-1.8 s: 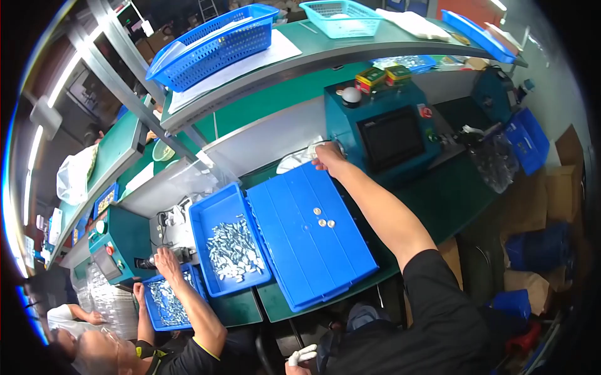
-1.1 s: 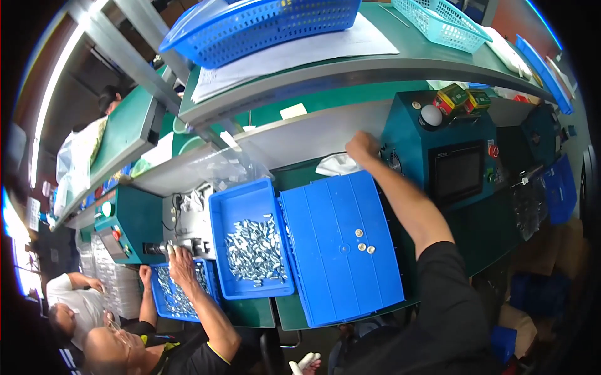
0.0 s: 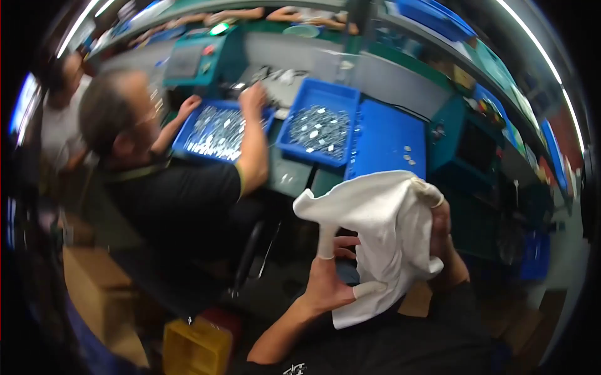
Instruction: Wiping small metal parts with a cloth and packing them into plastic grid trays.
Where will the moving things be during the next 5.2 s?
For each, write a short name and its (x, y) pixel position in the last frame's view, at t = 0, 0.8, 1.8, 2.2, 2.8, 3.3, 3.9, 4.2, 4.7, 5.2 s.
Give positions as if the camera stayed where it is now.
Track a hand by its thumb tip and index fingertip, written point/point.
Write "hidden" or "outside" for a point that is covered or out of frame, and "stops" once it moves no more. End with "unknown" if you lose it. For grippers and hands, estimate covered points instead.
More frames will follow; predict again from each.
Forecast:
white cloth: (385, 234) (240, 363) outside outside outside outside (98, 360) outside (99, 346) (113, 374)
left hand: (373, 285)/(334, 221) (265, 365)/(238, 346) outside outside outside outside outside stops
right hand: (425, 181)/(394, 174) (188, 326)/(192, 340) outside outside outside outside (99, 363)/(98, 355) outside (103, 350)/(101, 347) outside

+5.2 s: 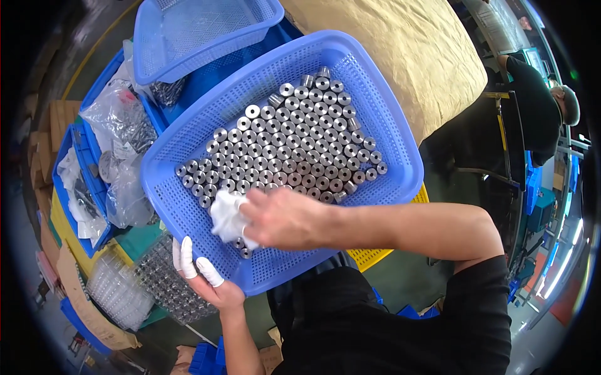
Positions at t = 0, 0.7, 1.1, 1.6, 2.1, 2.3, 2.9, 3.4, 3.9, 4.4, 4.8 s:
white cloth: (229, 216) (193, 182) (334, 77) (308, 175) (239, 224) (258, 207) (428, 114) (451, 69) (441, 80) stops
small cylindrical metal part: (350, 187) (350, 187) (350, 187) (350, 187) (350, 187) (350, 187) (350, 187) (350, 187) (350, 187) (358, 181) (388, 185)
left hand: (199, 260)/(185, 239) (194, 261)/(182, 241) (195, 251)/(180, 234) (195, 252)/(188, 227) (178, 270)/(188, 234) (176, 273)/(185, 239) (186, 272)/(179, 245) (239, 258)/(228, 252) (241, 259)/(227, 248) (321, 207)/(331, 196) (331, 194)/(329, 194)
right hand: (264, 228)/(259, 220) (219, 204)/(214, 196) (356, 109)/(352, 101) (331, 199)/(329, 191) (258, 245)/(256, 231) (268, 239)/(247, 207) (476, 124)/(436, 93) (471, 76)/(460, 62) (464, 82)/(476, 62) (372, 180)/(368, 176) (354, 184)/(354, 181)

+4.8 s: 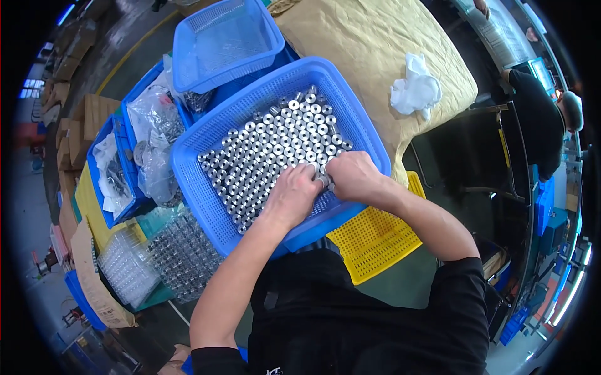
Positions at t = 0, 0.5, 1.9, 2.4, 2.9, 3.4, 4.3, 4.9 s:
small cylindrical metal part: (356, 174) (390, 170) (212, 300) (226, 298) (228, 286) (230, 274) hidden hidden
small cylindrical metal part: (324, 181) hidden (203, 310) (224, 313) (196, 258) hidden hidden hidden
left hand: (317, 187)/(316, 188) (324, 186)/(325, 189) (205, 315)/(186, 303) (221, 318)/(211, 309) (206, 266)/(200, 258) (203, 268)/(196, 260) (194, 259)/(190, 253) (188, 261)/(182, 251)
right hand: (339, 182)/(340, 179) (408, 174)/(388, 171) (217, 288)/(206, 300) (230, 295)/(226, 299) (235, 282)/(237, 275) (230, 277)/(229, 272) (220, 290)/(220, 272) (304, 242)/(305, 232)

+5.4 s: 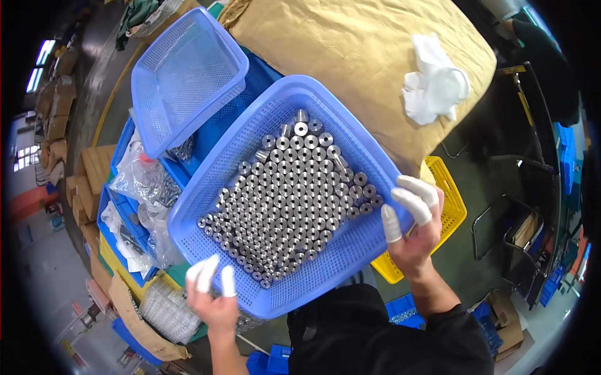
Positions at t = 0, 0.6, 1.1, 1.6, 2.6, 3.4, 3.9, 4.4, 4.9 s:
small cylindrical metal part: (262, 155) (262, 155) hidden hidden hidden (275, 332) (247, 362) (246, 364) outside
left hand: (225, 269)/(214, 258) (293, 184)/(303, 166) (290, 159)/(286, 142) (289, 154)/(286, 136) (295, 150)/(288, 136) (282, 346)/(255, 340) (253, 367)/(230, 368) (248, 366)/(230, 368) outside
right hand: (390, 206)/(401, 191) (389, 227)/(394, 215) (387, 227)/(391, 217) (383, 221)/(390, 209) (384, 207)/(392, 196) (281, 347)/(273, 328) (262, 373)/(244, 357) (247, 363)/(239, 359) outside

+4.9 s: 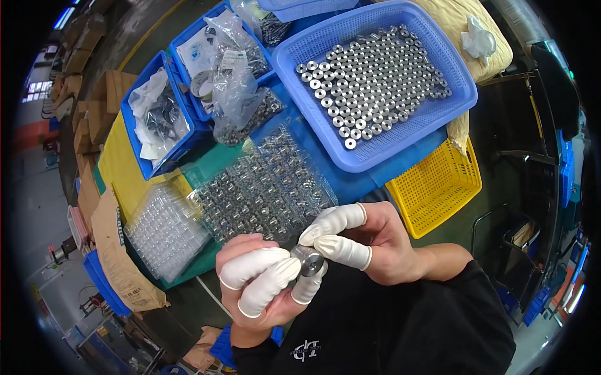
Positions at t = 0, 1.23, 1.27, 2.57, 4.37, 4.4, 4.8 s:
small cylindrical metal part: (308, 262) (229, 191) (231, 187) hidden hidden hidden hidden
small cylindrical metal part: hidden hidden hidden hidden (341, 167) (324, 171) (232, 175)
small cylindrical metal part: hidden hidden hidden hidden (409, 124) (412, 129) (400, 160)
left hand: (326, 268)/(293, 261) (251, 187)/(241, 182) (247, 185)/(237, 180) (318, 151)/(314, 135) (337, 174)/(335, 157) (326, 181)/(323, 163) (240, 182)/(236, 170)
right hand: (324, 247)/(306, 238) (340, 205)/(334, 202) (346, 199)/(339, 197) (429, 65)/(427, 67) (413, 131)/(414, 123) (417, 136)/(418, 128) (401, 171)/(406, 159)

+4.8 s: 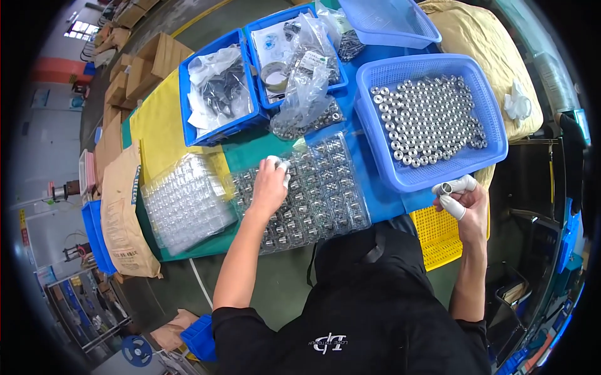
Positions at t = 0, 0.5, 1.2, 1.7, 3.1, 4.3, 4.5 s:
small cylindrical metal part: (443, 189) (433, 202) (376, 232) (349, 240) hidden hidden hidden
small cylindrical metal part: hidden hidden hidden hidden hidden (348, 176) (303, 220)
small cylindrical metal part: hidden hidden hidden hidden hidden (431, 168) (392, 217)
left hand: (286, 176)/(285, 163) (288, 180)/(291, 173) (352, 243)/(366, 221) (346, 252)/(349, 233) (383, 169)/(381, 154) (354, 185)/(347, 175) (310, 224)/(304, 218)
right hand: (442, 198)/(448, 190) (432, 210)/(439, 201) (377, 239)/(380, 230) (354, 238)/(350, 243) (439, 163)/(438, 157) (435, 176)/(434, 167) (397, 223)/(396, 214)

